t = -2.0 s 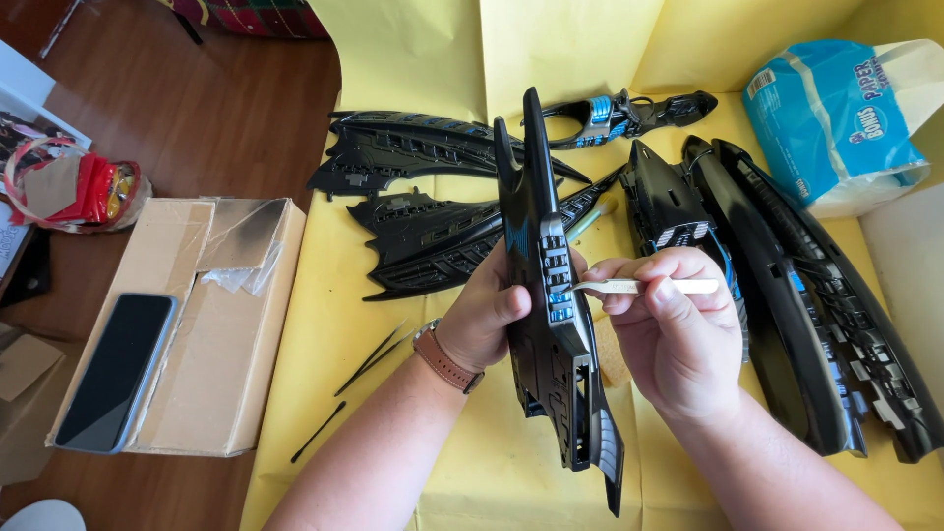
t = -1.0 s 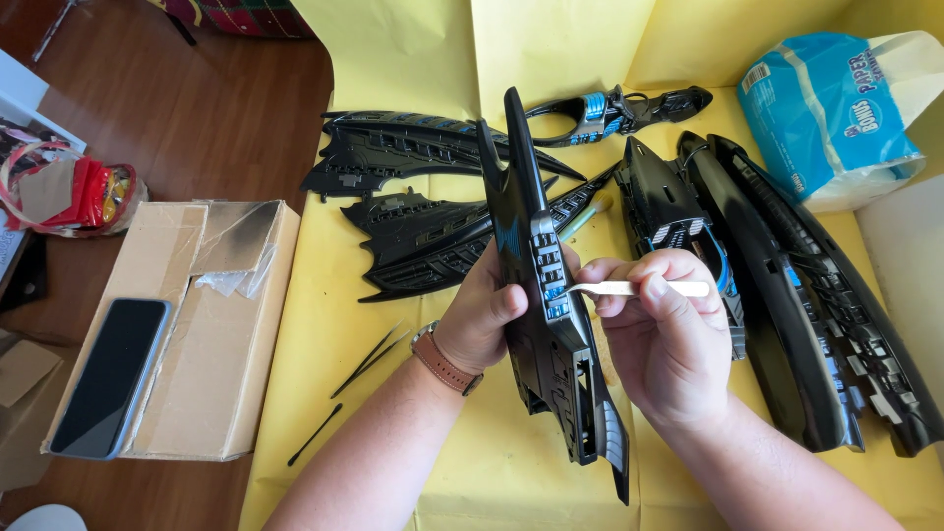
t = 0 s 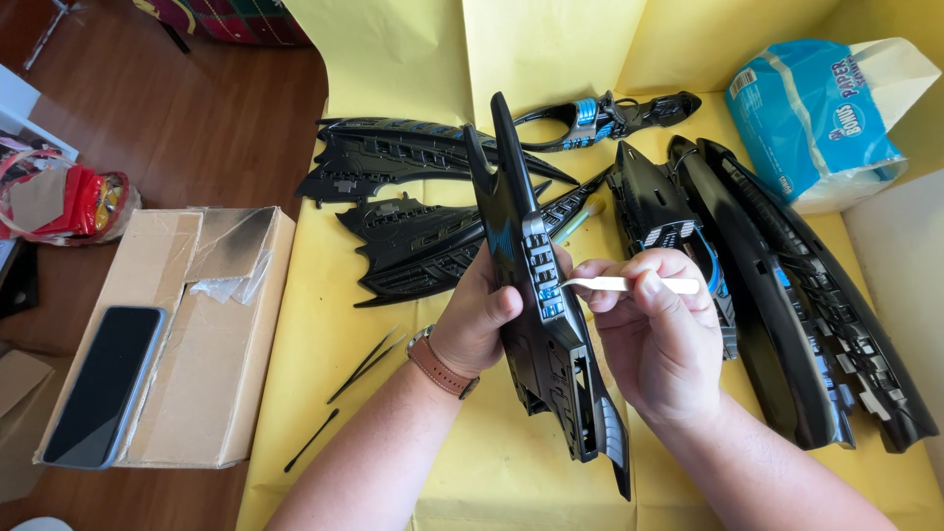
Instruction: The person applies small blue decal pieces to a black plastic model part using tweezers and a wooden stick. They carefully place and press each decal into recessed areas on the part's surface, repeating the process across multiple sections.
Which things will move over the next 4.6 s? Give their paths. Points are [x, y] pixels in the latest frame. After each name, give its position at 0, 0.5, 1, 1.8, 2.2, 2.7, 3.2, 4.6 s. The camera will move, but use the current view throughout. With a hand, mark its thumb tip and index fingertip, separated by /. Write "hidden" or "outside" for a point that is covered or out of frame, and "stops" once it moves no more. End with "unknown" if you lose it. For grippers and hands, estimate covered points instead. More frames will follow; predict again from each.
long black finned model part with blue decals: [540, 301] [543, 300] [541, 294] [539, 294] [531, 300] [530, 314] [530, 318] [521, 316]
silver curved-tip tweezers: [630, 285] [636, 287] [647, 283] [622, 233] [594, 281] [586, 269] [545, 309] [612, 257]
left hand: [519, 301]/[538, 241] [524, 298]/[541, 238] [529, 294]/[540, 227] [512, 281]/[533, 223] [506, 252]/[534, 213] [564, 314]/[551, 206] [539, 249]/[549, 213] [522, 245]/[543, 254]
right hand: [646, 283]/[632, 275] [650, 282]/[635, 276] [664, 275]/[653, 268] [655, 288]/[626, 250] [561, 333]/[566, 289] [545, 313]/[563, 260] [563, 383]/[535, 352] [629, 254]/[602, 247]

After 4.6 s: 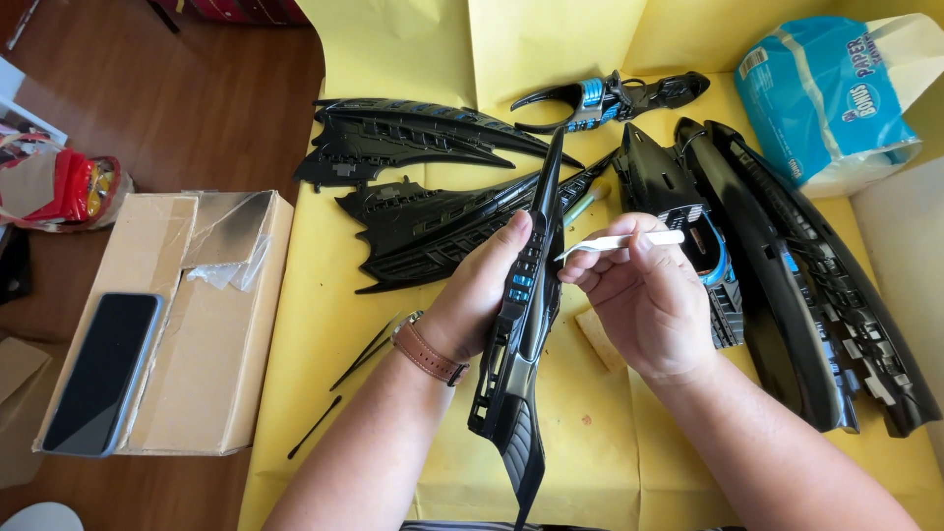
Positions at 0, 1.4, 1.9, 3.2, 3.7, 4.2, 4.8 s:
long black finned model part with blue decals: [527, 302] [541, 312] stops
silver curved-tip tweezers: [621, 242] [637, 285] [631, 297] stops
left hand: [528, 230]/[548, 240] [518, 241]/[512, 214] [511, 240]/[511, 219] [512, 244]/[512, 222] stops
right hand: [638, 239]/[610, 232] [627, 295]/[620, 275] [617, 304]/[610, 281] [619, 299]/[608, 281] [620, 298]/[612, 280] [615, 302]/[610, 281] [618, 301]/[602, 282]

